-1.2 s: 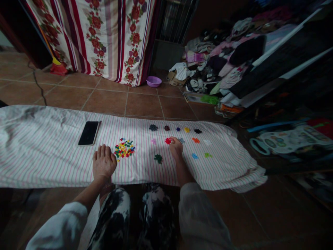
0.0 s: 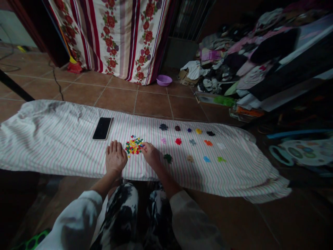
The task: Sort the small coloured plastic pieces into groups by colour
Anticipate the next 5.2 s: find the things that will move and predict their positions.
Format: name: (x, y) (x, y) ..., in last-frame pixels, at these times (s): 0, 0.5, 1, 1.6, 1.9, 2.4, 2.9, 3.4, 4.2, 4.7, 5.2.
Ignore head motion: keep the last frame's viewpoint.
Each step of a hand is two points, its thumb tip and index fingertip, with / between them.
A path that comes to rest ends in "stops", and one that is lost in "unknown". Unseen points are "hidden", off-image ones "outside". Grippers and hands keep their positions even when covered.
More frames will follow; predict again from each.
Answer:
small red plastic piece: hidden hidden (137, 146) (137, 144) (140, 140) (152, 136) (163, 135) (184, 139) (180, 141) hidden hidden
right hand: (144, 149)/(141, 145) (142, 146)/(138, 145) (140, 149)/(136, 148) (138, 146)/(138, 146) (142, 143)/(139, 143) (153, 138)/(151, 135) (164, 137)/(161, 134) (186, 141)/(183, 139) (183, 143)/(179, 140) (177, 137)/(173, 135) (140, 143)/(136, 141)

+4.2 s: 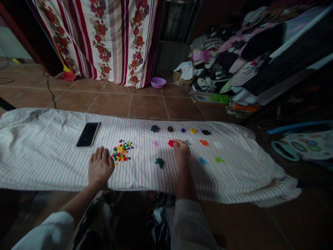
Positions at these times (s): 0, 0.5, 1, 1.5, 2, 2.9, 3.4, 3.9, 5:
small red plastic piece: hidden hidden hidden (124, 147) (124, 146) (148, 134) (177, 139) (175, 142) hidden
right hand: (176, 144)/(173, 141) (168, 138)/(165, 136) (129, 148)/(124, 145) (126, 150)/(122, 149) (126, 148)/(124, 147) (149, 136)/(147, 134) (179, 143)/(177, 139) (178, 145)/(173, 141) unknown

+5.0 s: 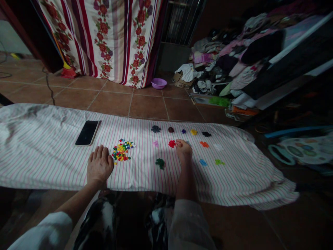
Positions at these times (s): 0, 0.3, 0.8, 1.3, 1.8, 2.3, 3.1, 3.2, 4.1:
small pink plastic piece: hidden hidden hidden hidden hidden (124, 142) (124, 141) (126, 141) (157, 136)

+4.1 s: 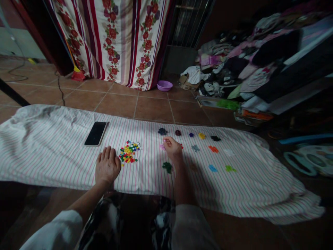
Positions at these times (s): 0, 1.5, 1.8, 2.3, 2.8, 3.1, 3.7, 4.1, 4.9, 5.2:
right hand: (165, 142)/(163, 140) (167, 149)/(162, 142) (163, 151)/(161, 143) (160, 148)/(157, 142) (158, 146)/(155, 144) (158, 146)/(155, 142) (158, 146)/(155, 143) (157, 146)/(156, 143) (136, 167)/(131, 167) (133, 159)/(129, 159)

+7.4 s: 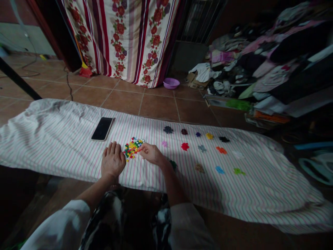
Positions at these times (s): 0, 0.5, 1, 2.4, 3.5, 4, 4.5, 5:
small red plastic piece: (138, 150) (141, 149) (144, 147) (189, 145) (188, 145) hidden hidden hidden
right hand: (141, 153)/(139, 152) (143, 153)/(141, 151) (146, 151)/(144, 149) (191, 147)/(189, 144) (192, 148)/(187, 143) (191, 147)/(188, 141) (156, 142)/(152, 140) (133, 151)/(130, 152)

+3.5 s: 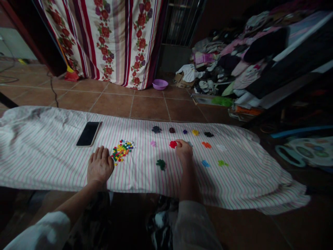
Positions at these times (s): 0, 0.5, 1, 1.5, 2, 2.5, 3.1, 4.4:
small red plastic piece: hidden hidden hidden hidden hidden (117, 152) (117, 151) (178, 141)
right hand: (179, 145)/(175, 141) (179, 144)/(176, 139) (144, 143)/(140, 141) (121, 153)/(118, 155) (119, 153)/(117, 152) (119, 152)/(117, 152) (119, 152)/(118, 151) (180, 142)/(177, 140)

